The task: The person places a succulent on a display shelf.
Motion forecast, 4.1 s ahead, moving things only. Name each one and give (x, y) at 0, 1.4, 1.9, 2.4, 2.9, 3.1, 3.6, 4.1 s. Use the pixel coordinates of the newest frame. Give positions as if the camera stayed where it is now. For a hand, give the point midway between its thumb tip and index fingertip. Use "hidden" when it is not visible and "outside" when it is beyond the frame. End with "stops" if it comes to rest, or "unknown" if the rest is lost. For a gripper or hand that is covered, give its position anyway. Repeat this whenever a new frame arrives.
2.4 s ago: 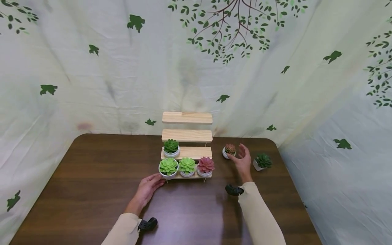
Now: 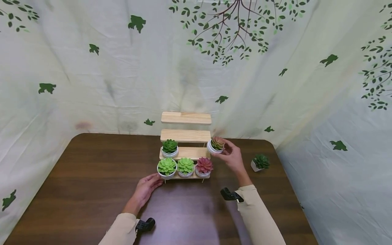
reddish-brown succulent in round white pot: (216, 145) (188, 148) stops
right hand: (210, 146) (183, 149) (182, 149) (184, 149) (207, 145) (218, 144) (241, 149) (258, 155)

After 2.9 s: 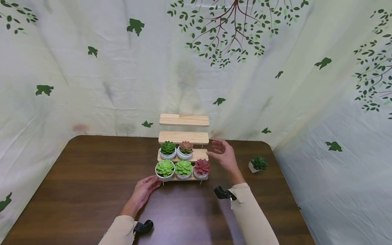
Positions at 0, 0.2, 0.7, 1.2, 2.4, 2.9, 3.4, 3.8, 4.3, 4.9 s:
dark green succulent in square white pot: (257, 164) (257, 164) (257, 164) (257, 164) (258, 164) (256, 164) (244, 157) (238, 153) (224, 148) (209, 147)
right hand: (205, 146) (216, 146) (239, 150) (255, 156) (250, 167) (248, 165) (238, 158) (233, 155) (219, 150) (205, 149)

